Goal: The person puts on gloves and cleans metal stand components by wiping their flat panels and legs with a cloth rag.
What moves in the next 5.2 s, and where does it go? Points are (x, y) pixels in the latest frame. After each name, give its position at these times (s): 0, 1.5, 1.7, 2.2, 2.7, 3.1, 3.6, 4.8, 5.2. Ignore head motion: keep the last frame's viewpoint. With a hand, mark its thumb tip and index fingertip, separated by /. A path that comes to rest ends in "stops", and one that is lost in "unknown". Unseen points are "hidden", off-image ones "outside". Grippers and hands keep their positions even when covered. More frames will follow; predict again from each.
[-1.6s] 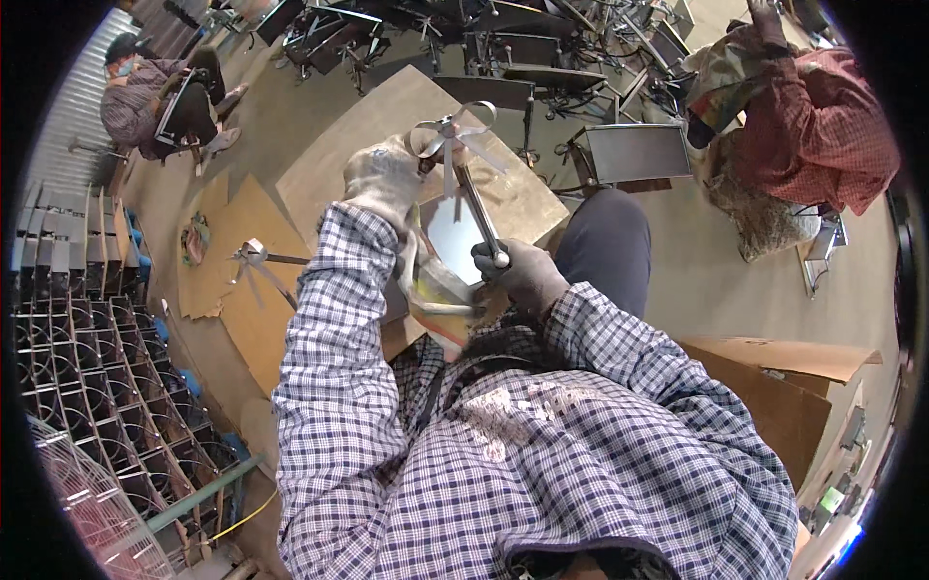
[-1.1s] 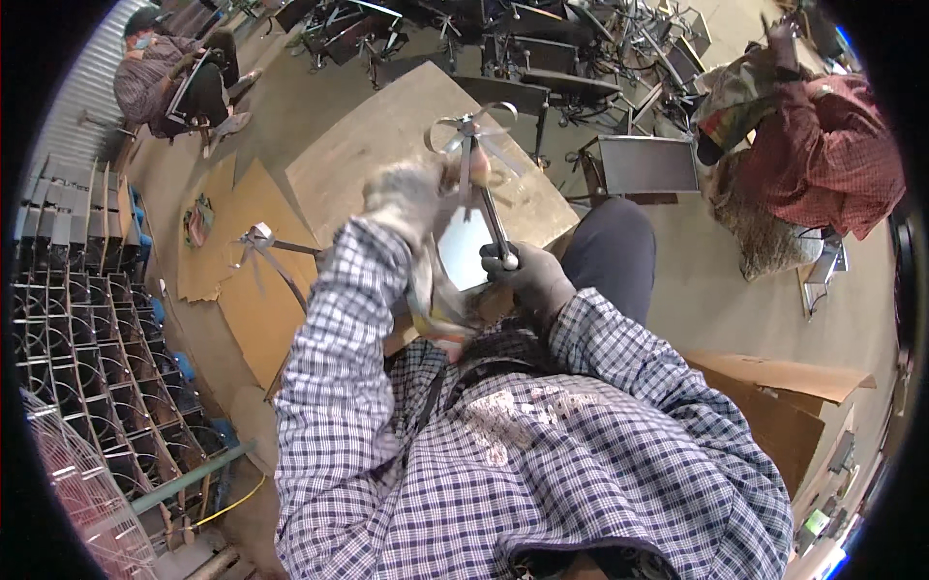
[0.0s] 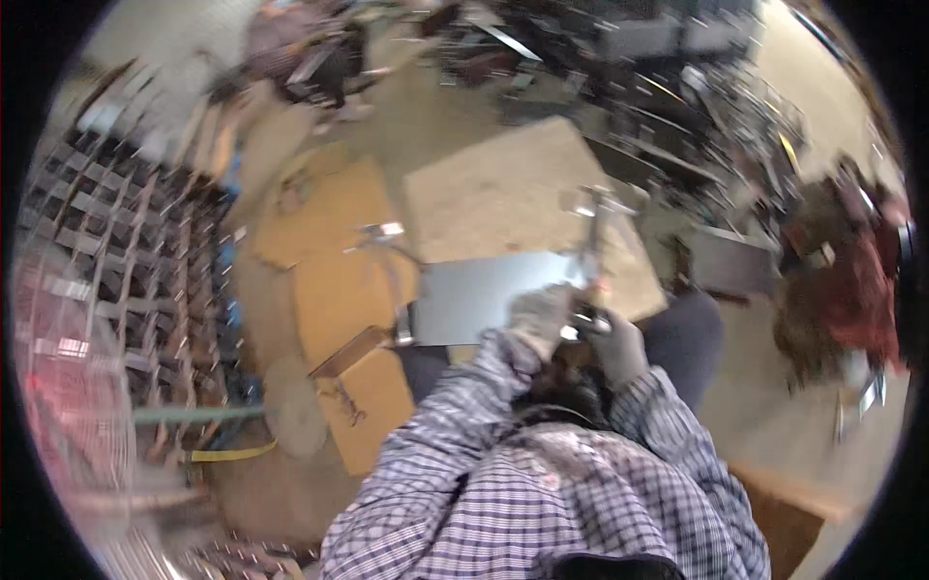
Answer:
multicolored cloth rag: (575, 319) (602, 294) stops
right hand: (583, 328)/(588, 310) (597, 314)/(597, 308) stops

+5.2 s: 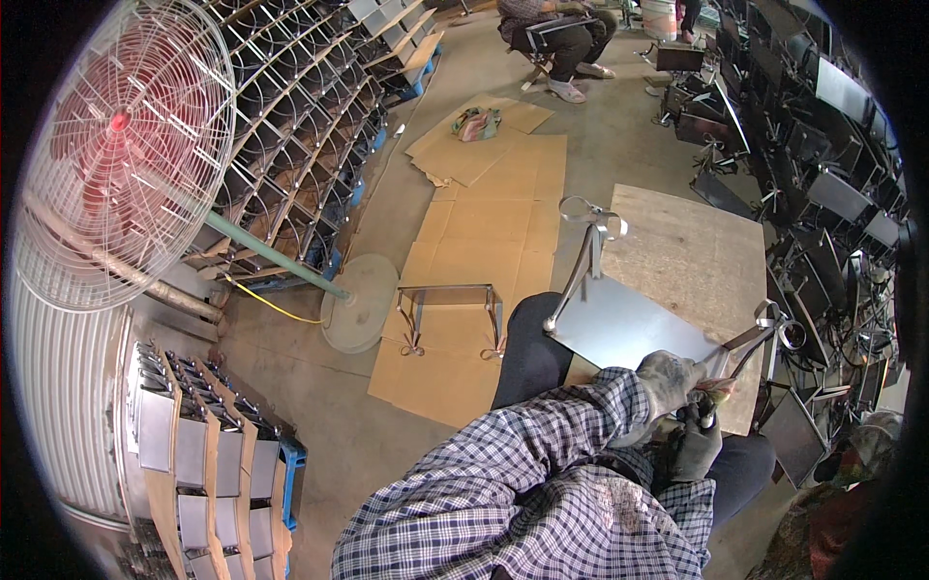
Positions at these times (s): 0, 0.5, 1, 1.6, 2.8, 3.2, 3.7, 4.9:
metal stand with flat panel and bow ornaments: (626, 323) (625, 324) (628, 309) (671, 373) (680, 363) (678, 372) (604, 311) (633, 348)
multicolored cloth rag: (710, 393) (709, 393) (654, 380) (643, 375) (645, 365) (647, 372) (647, 373) (657, 430)
left hand: (690, 393)/(690, 376) (686, 391)/(688, 377) (688, 367)/(688, 348) (699, 343)/(696, 338) (695, 342)/(696, 326) (698, 334)/(702, 327) (701, 344)/(697, 332) (654, 406)/(662, 425)
right hand: (691, 409)/(694, 402) (690, 409)/(695, 399) (674, 408)/(678, 399) (670, 409)/(679, 396) (672, 407)/(677, 397) (679, 403)/(685, 393) (681, 404)/(686, 393) (699, 418)/(707, 395)

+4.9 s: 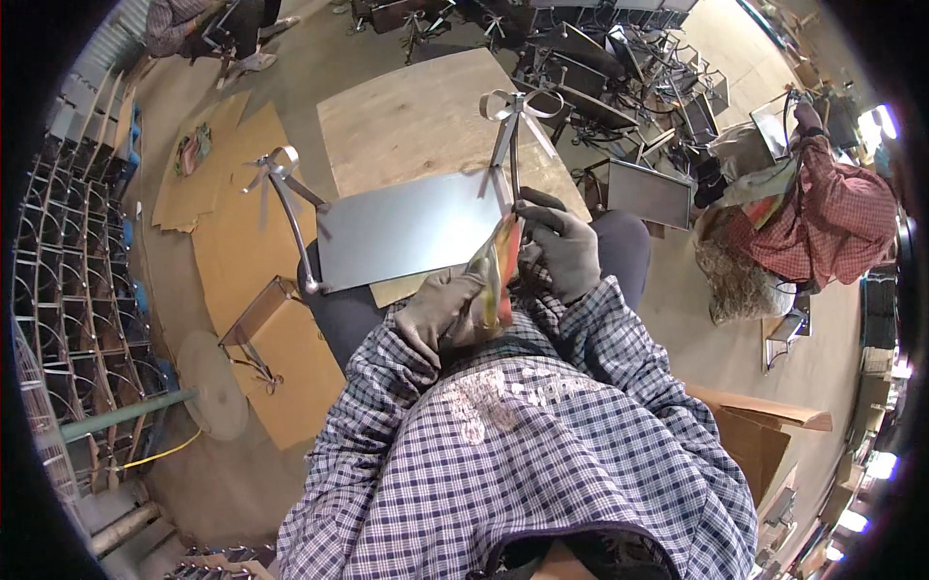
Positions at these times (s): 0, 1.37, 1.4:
multicolored cloth rag: (496, 275) (488, 243) (486, 242)
left hand: (473, 257)/(498, 267) (438, 243)/(456, 244) (430, 243)/(451, 245)
right hand: (528, 236)/(519, 212) (569, 238)/(566, 222) (573, 236)/(570, 220)

